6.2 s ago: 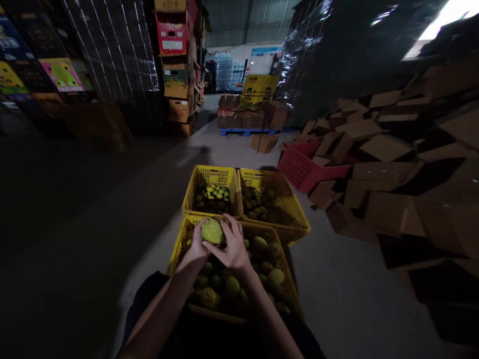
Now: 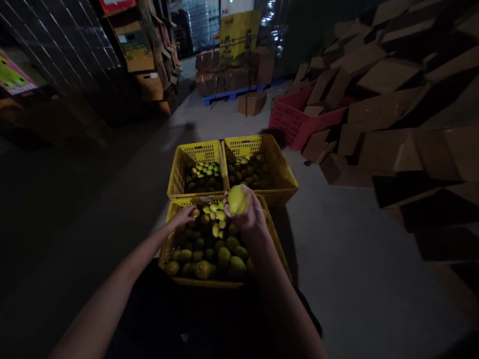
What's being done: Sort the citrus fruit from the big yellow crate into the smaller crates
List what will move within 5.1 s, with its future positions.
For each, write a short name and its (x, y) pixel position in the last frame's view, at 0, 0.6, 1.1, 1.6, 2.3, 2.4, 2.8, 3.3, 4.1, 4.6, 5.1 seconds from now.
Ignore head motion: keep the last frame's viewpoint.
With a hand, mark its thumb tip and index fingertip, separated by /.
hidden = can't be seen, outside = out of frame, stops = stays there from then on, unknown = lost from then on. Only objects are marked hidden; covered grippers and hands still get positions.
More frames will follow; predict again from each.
large yellow-green lemon: hidden (213, 174) (203, 198) (208, 202) (203, 199) stops
small yellow-green lemon: hidden (171, 196) (187, 200) (185, 198) (186, 199) (186, 200) (186, 200) (186, 203) (184, 201) stops
left hand: (199, 217)/(196, 210) (194, 209)/(184, 193) (191, 209)/(186, 192) (187, 205)/(187, 194) (186, 206)/(188, 195) (187, 206)/(188, 195) (188, 206)/(187, 194) (192, 213)/(185, 193) (187, 208)/(186, 191) (181, 203)/(180, 191) (184, 205)/(182, 189)

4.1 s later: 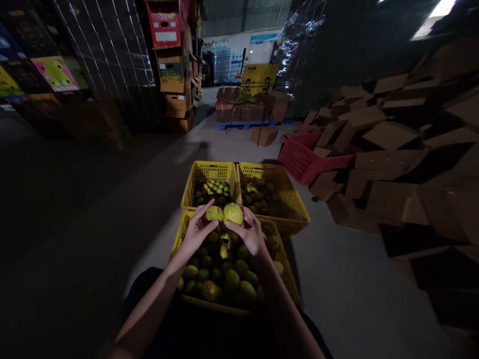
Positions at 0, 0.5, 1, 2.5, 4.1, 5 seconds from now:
large yellow-green lemon: (233, 214) (233, 216) (233, 216) (232, 223) (251, 216) (216, 265)
small yellow-green lemon: (215, 213) (215, 210) (215, 212) (215, 216) (231, 214) hidden
left hand: (219, 221)/(216, 205) (213, 215)/(210, 204) (215, 218)/(211, 202) (210, 209)/(218, 220) (204, 213)/(204, 216) (195, 216)/(197, 210)
right hand: (225, 222)/(232, 209) (226, 222)/(232, 210) (226, 223)/(231, 210) (232, 207)/(221, 218) (252, 210)/(252, 211) (228, 247)/(224, 248)

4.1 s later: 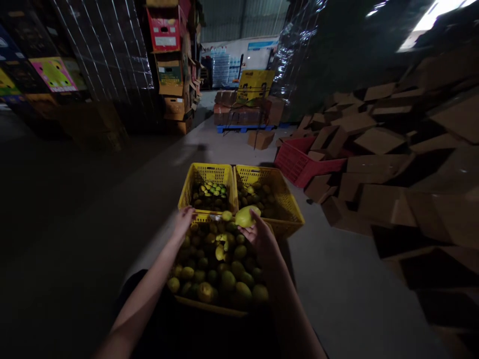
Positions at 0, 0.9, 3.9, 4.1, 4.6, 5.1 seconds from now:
large yellow-green lemon: (246, 216) (212, 265) hidden hidden hidden hidden
medium yellow lemon: hidden hidden (260, 223) (257, 223) (248, 220) (239, 220)
large golden-yellow lemon: hidden hidden hidden hidden (207, 207) (211, 219)
left hand: (201, 214)/(200, 217) (192, 217)/(193, 211) (205, 241)/(202, 237) (206, 242)/(202, 239) (206, 207)/(203, 209) (210, 212)/(218, 207)
right hand: (248, 211)/(247, 212) (224, 247)/(219, 249) (264, 214)/(260, 214) (261, 212)/(257, 213) (252, 210)/(251, 210) (244, 210)/(236, 214)

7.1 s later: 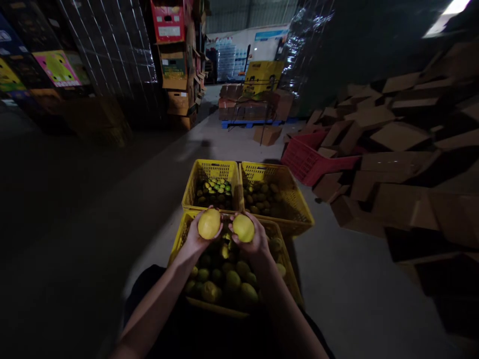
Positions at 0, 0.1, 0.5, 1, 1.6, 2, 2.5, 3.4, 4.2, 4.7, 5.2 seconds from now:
medium yellow lemon: (243, 228) (244, 228) (241, 225) (238, 219) (241, 214) (241, 221) (232, 234) (233, 226) (234, 227) (240, 234) (241, 236)
large golden-yellow lemon: (209, 223) (207, 225) (207, 227) (205, 219) (207, 219) (204, 217) (200, 223) (206, 220) (206, 219) (203, 231) (205, 233)
left hand: (206, 211)/(210, 205) (205, 211)/(208, 205) (203, 214)/(208, 212) (202, 211)/(212, 208) (201, 211)/(210, 207) (199, 210)/(210, 206) (196, 208)/(206, 207) (201, 209)/(216, 210) (203, 212)/(213, 206) (202, 210)/(209, 216) (205, 212)/(212, 218)
right hand: (239, 224)/(240, 214) (243, 217)/(239, 214) (244, 211)/(237, 213) (235, 215)/(238, 211) (247, 208)/(244, 208) (246, 207)/(238, 214) (237, 211)/(230, 221) (236, 209)/(231, 216) (237, 212)/(233, 215) (243, 219)/(236, 221) (245, 221)/(236, 223)

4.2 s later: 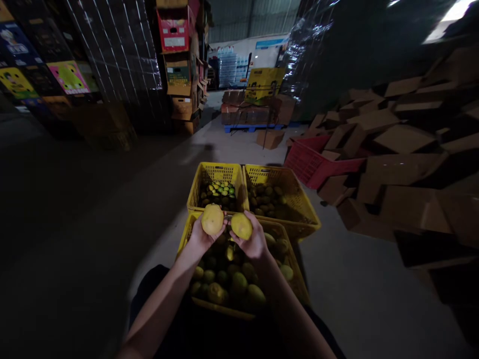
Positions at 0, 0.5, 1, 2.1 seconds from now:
medium yellow lemon: (241, 226) (248, 233) (249, 234) (219, 230)
large golden-yellow lemon: (213, 219) (211, 230) (213, 231) (187, 212)
left hand: (209, 212)/(219, 206) (209, 210)/(217, 215) (212, 211)/(219, 217) (182, 204)/(186, 194)
right hand: (244, 211)/(239, 215) (250, 217)/(243, 219) (252, 219)/(244, 221) (222, 216)/(227, 217)

